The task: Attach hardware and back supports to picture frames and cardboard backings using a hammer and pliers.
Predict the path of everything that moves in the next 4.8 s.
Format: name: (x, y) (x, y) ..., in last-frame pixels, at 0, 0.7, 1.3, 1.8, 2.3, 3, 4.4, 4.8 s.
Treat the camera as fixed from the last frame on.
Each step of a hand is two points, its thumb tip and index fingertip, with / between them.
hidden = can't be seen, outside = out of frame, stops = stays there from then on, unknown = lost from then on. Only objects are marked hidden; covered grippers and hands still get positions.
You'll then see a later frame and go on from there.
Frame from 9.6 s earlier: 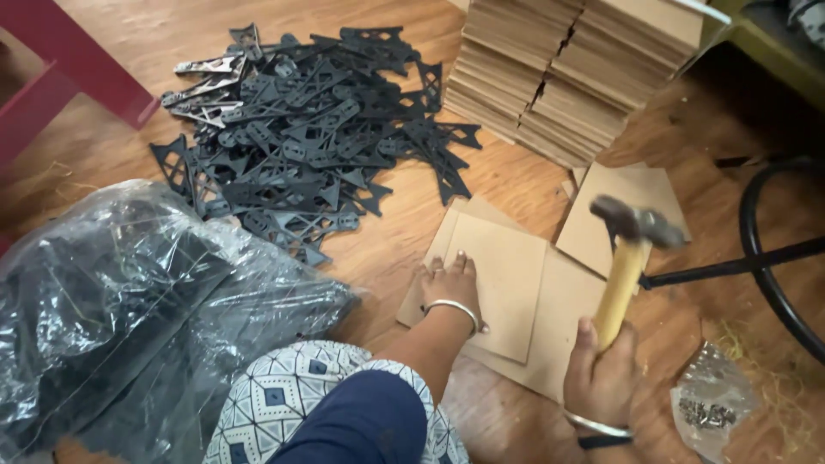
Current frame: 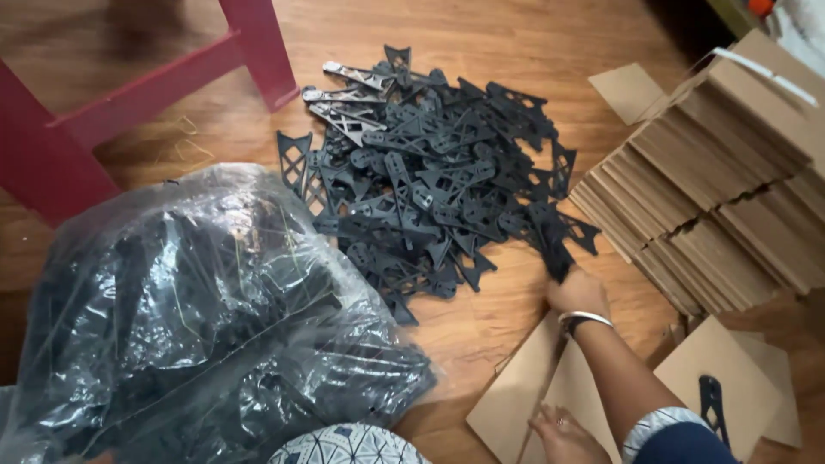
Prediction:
black plastic frame stand: (552, 242) outside outside outside outside outside (579, 455) (579, 455)
cardboard backing sheet: (570, 400) (564, 432) (585, 421) stops
left hand: outside/(518, 417) (550, 451)/(563, 415) (569, 435)/(584, 420) outside/(589, 412) outside/(587, 413) outside/(590, 409) outside/(583, 395) outside/(578, 392)
right hand: (543, 280)/(572, 280) outside outside outside stops

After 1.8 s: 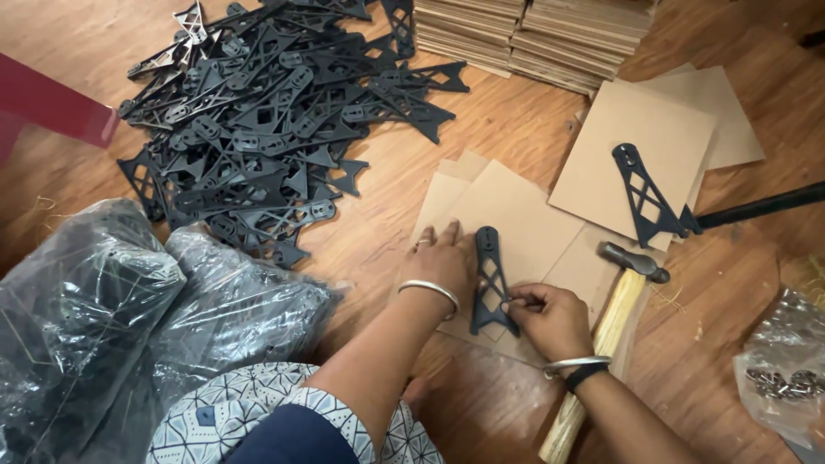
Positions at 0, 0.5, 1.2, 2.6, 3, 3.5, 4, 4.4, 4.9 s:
small metal rivet: hidden hidden hidden hidden hidden hidden hidden (481, 211) (530, 179)
left hand: (479, 279)/(469, 231) (477, 290)/(471, 233) (488, 284)/(467, 228) (491, 281)/(458, 220) (487, 281)/(454, 219) (485, 274)/(454, 213) (485, 272)/(452, 210) (476, 269)/(447, 204) (472, 270)/(443, 208)

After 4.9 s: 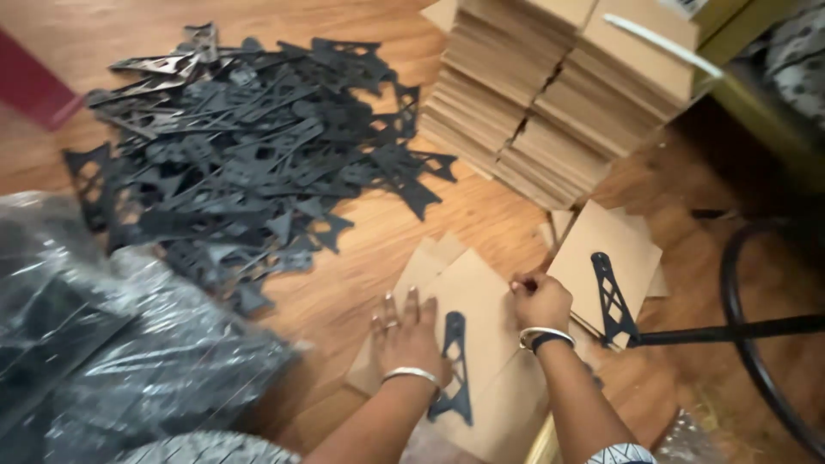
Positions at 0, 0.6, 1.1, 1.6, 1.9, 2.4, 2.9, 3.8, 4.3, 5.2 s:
wooden-handled hammer: (554, 425) (554, 425) (554, 425) (554, 425) (554, 425) (554, 425) (554, 425) (499, 386) (547, 358) (534, 415)
small metal rivet: (513, 284) (439, 257) (464, 280) (465, 303) (461, 300) (459, 303) (462, 315) stops
left hand: (448, 363)/(430, 293) (453, 361)/(433, 289) (445, 360)/(429, 285) (445, 356)/(427, 282) (446, 350)/(429, 280) (444, 345)/(430, 285) (457, 361)/(437, 290) (460, 365)/(412, 289) (460, 365)/(411, 288) (461, 386)/(413, 301)
right hand: (517, 281)/(521, 278) (443, 255)/(444, 249) (466, 281)/(461, 281) (464, 298)/(461, 301) (463, 296)/(461, 296) (460, 300)/(462, 299) (531, 427)/(542, 436) (515, 432)/(522, 424) (527, 413)/(538, 416) outside

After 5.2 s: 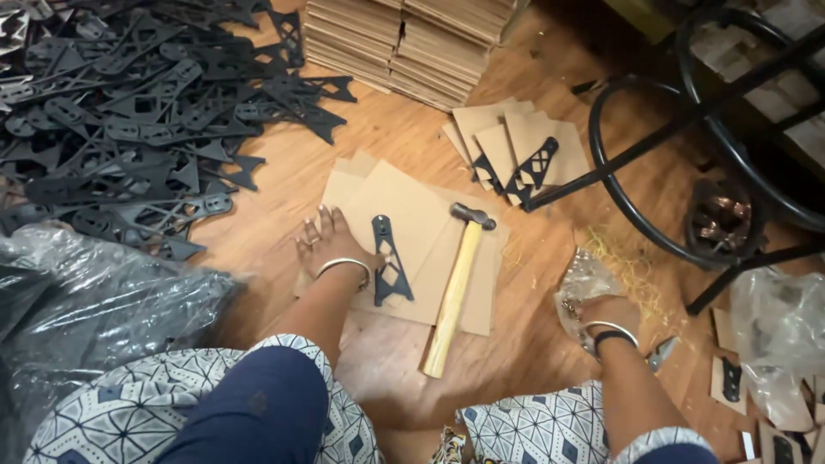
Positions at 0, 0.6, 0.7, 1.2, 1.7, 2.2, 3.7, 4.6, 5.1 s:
wooden-handled hammer: (456, 284) (456, 284) (456, 284) (456, 284) (456, 284) (456, 284) (442, 246) (415, 246) (462, 228)
left hand: (387, 262)/(330, 205) (386, 251)/(327, 200) (383, 251)/(325, 198) (371, 246)/(320, 195) (374, 233)/(321, 194) (376, 234)/(322, 194) (386, 266)/(324, 193) (381, 269)/(323, 197) (395, 258)/(348, 198)
right hand: (581, 303)/(588, 306) (594, 278)/(611, 287) (559, 257)/(574, 262) (398, 215)/(393, 216) (394, 211)/(394, 213) (390, 214)/(390, 217) (431, 295)/(448, 272) (419, 286)/(435, 274) (446, 252)/(446, 264)

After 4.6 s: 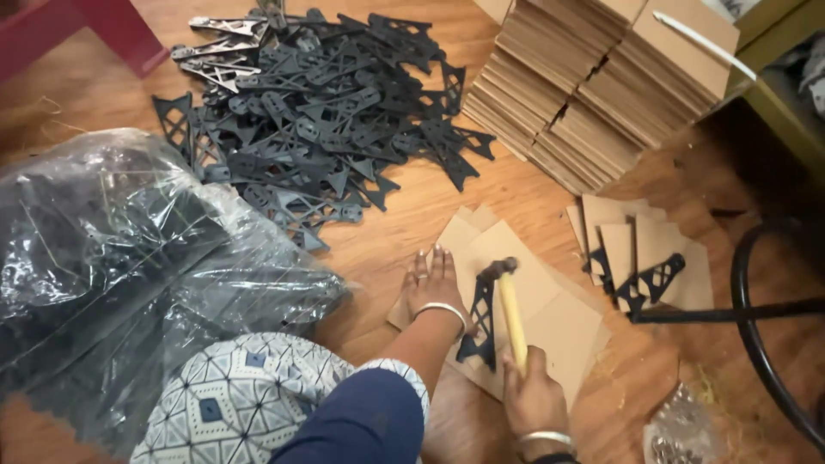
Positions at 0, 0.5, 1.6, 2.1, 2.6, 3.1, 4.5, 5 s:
wooden-handled hammer: (512, 322) (569, 323) (590, 350) (635, 338) (539, 345) (543, 339) (703, 443) (703, 443)
cardboard backing sheet: (490, 294) (490, 288) (488, 308) (489, 301) (489, 301) (489, 301) (475, 282) (491, 228)
left hand: (476, 335)/(444, 247) (495, 331)/(468, 256) (467, 340)/(461, 262) (472, 345)/(462, 267) (472, 342)/(461, 264) (470, 342)/(460, 263) (453, 279)/(430, 268) (438, 237)/(433, 231)
right hand: (507, 366)/(526, 360) (548, 344)/(542, 354) (569, 364)/(571, 367) (574, 378)/(603, 366) (545, 382)/(568, 371) (530, 377)/(550, 369) outside outside

